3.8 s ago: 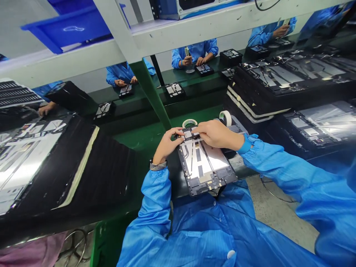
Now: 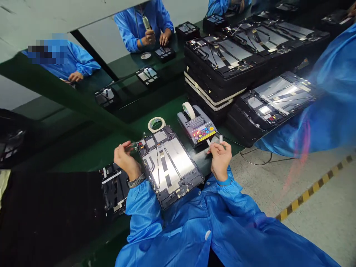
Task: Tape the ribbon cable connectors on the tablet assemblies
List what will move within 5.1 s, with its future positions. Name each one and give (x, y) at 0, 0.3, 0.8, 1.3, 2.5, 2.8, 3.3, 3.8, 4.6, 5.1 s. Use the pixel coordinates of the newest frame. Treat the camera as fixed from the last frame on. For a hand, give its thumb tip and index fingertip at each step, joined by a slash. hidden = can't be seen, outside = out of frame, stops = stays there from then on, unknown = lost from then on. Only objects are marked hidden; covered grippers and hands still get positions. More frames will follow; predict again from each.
short white tape strip: (221, 139) (215, 107) (154, 102) (157, 106) (148, 115) (148, 118) (147, 119) (160, 101) (130, 125) (128, 137)
short white tape strip: (209, 142) (201, 127) (181, 123) (166, 120) (169, 138) stops
left hand: (124, 141)/(132, 137) (181, 134)/(171, 121) (173, 136)/(167, 127) (169, 137)/(168, 129) unknown
right hand: (211, 145)/(221, 144) (205, 132)/(215, 114) (169, 132)/(157, 106) (171, 133)/(160, 109) (170, 135)/(152, 116) (172, 135)/(153, 122) (171, 137)/(153, 123) (169, 131)/(162, 105) (153, 149)/(137, 126) (150, 152)/(132, 139)

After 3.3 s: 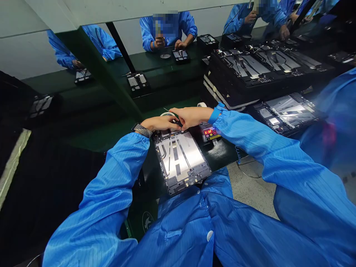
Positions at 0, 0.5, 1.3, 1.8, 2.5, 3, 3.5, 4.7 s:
short white tape strip: (166, 110) (180, 96) (153, 110) (147, 122) (136, 124) (144, 124) (150, 139) (153, 142)
left hand: (182, 129)/(181, 124) (183, 129)/(180, 125) (151, 122)/(152, 114) (156, 141)/(152, 130) (158, 140)/(156, 129) (159, 139)/(157, 129) (158, 140)/(156, 127) (157, 141)/(159, 136)
right hand: (184, 131)/(169, 114) (183, 125)/(181, 101) (168, 137)/(158, 113) (164, 139)/(150, 124) (161, 133)/(142, 125) (163, 134)/(149, 126) (161, 146)/(158, 142) (165, 137)/(156, 142)

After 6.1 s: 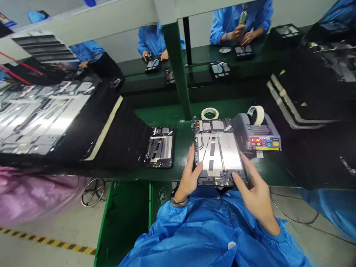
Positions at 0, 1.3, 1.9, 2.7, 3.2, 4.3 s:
open tablet assembly: (218, 154) (161, 146) (160, 136) stops
short white tape strip: (228, 128) (171, 132) (175, 132) (175, 132) hidden hidden
short white tape strip: hidden hidden (259, 154) (307, 147) (227, 102) (225, 101)
short white tape strip: hidden hidden (256, 153) (276, 151) (229, 115) (229, 125)
left hand: (200, 164)/(194, 147) (159, 145)/(148, 141) (189, 120)/(200, 127) (231, 130)/(225, 119) (227, 128)/(223, 123) (224, 130)/(222, 121)
right hand: (235, 175)/(243, 155) (194, 230)/(183, 214) (264, 157)/(259, 159) (276, 157)/(297, 152) (227, 125)/(227, 104) (231, 124)/(224, 107)

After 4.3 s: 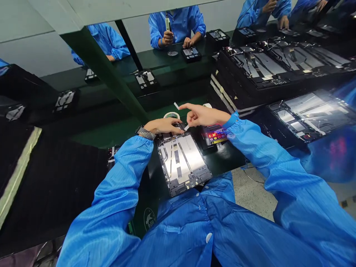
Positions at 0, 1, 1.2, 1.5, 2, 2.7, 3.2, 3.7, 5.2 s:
short white tape strip: (176, 105) (170, 113) (170, 113) (170, 115) (173, 110) (177, 104) (182, 99) (150, 128) (153, 144)
left hand: (184, 133)/(183, 124) (185, 133)/(184, 129) (185, 133)/(184, 129) (185, 133)/(184, 129) (184, 134)/(184, 129) (185, 134)/(183, 128) (186, 136)/(183, 129) (152, 135)/(151, 127) (161, 142)/(157, 130)
right hand: (188, 126)/(177, 111) (189, 132)/(172, 117) (188, 131)/(172, 117) (188, 132)/(172, 117) (185, 136)/(172, 118) (186, 132)/(181, 109) (185, 119)/(184, 103) (165, 141)/(154, 131) (162, 152)/(158, 146)

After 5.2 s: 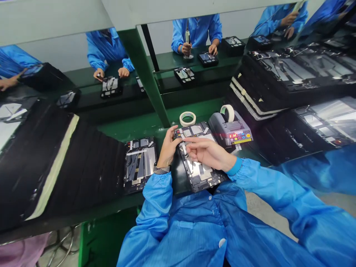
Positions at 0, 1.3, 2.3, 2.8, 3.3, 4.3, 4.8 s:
open tablet assembly: (200, 158) (200, 158) (200, 158) (201, 156) (139, 162) stops
short white tape strip: (206, 131) (206, 131) (205, 130) (205, 129) (149, 143) (152, 141) (152, 141)
short white tape strip: hidden hidden hidden hidden hidden (242, 149) (256, 147)
left hand: (182, 139)/(178, 127) (181, 139)/(182, 135) (183, 137)/(183, 133) (185, 168)/(173, 152) (130, 163)/(124, 161) (192, 136)/(189, 128) (212, 136)/(206, 125)
right hand: (191, 146)/(185, 140) (190, 138)/(184, 138) (210, 136)/(201, 131) (218, 174)/(222, 151) (146, 185)/(151, 160) (243, 150)/(241, 151) (246, 151)/(254, 151)

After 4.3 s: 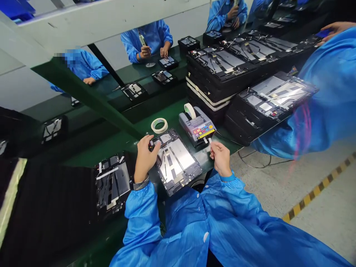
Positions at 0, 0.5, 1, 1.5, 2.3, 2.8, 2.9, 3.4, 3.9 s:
short white tape strip: (210, 141) (218, 137) (160, 112) (159, 115) (161, 110) (161, 122) (159, 125) stops
short white tape strip: (206, 140) (207, 142) hidden hidden (171, 122) (173, 134) (173, 137) stops
left hand: (160, 143)/(156, 136) (180, 137)/(173, 128) (174, 138)/(169, 128) (175, 137)/(171, 132) (173, 137)/(170, 130) (173, 138)/(171, 131) stops
right hand: (210, 142)/(211, 143) (210, 143)/(219, 140) (174, 129)/(163, 112) (174, 134)/(163, 117) (174, 130)/(163, 113) (173, 132)/(163, 122) (174, 135)/(162, 126) (175, 134)/(160, 126) (175, 136)/(159, 125)

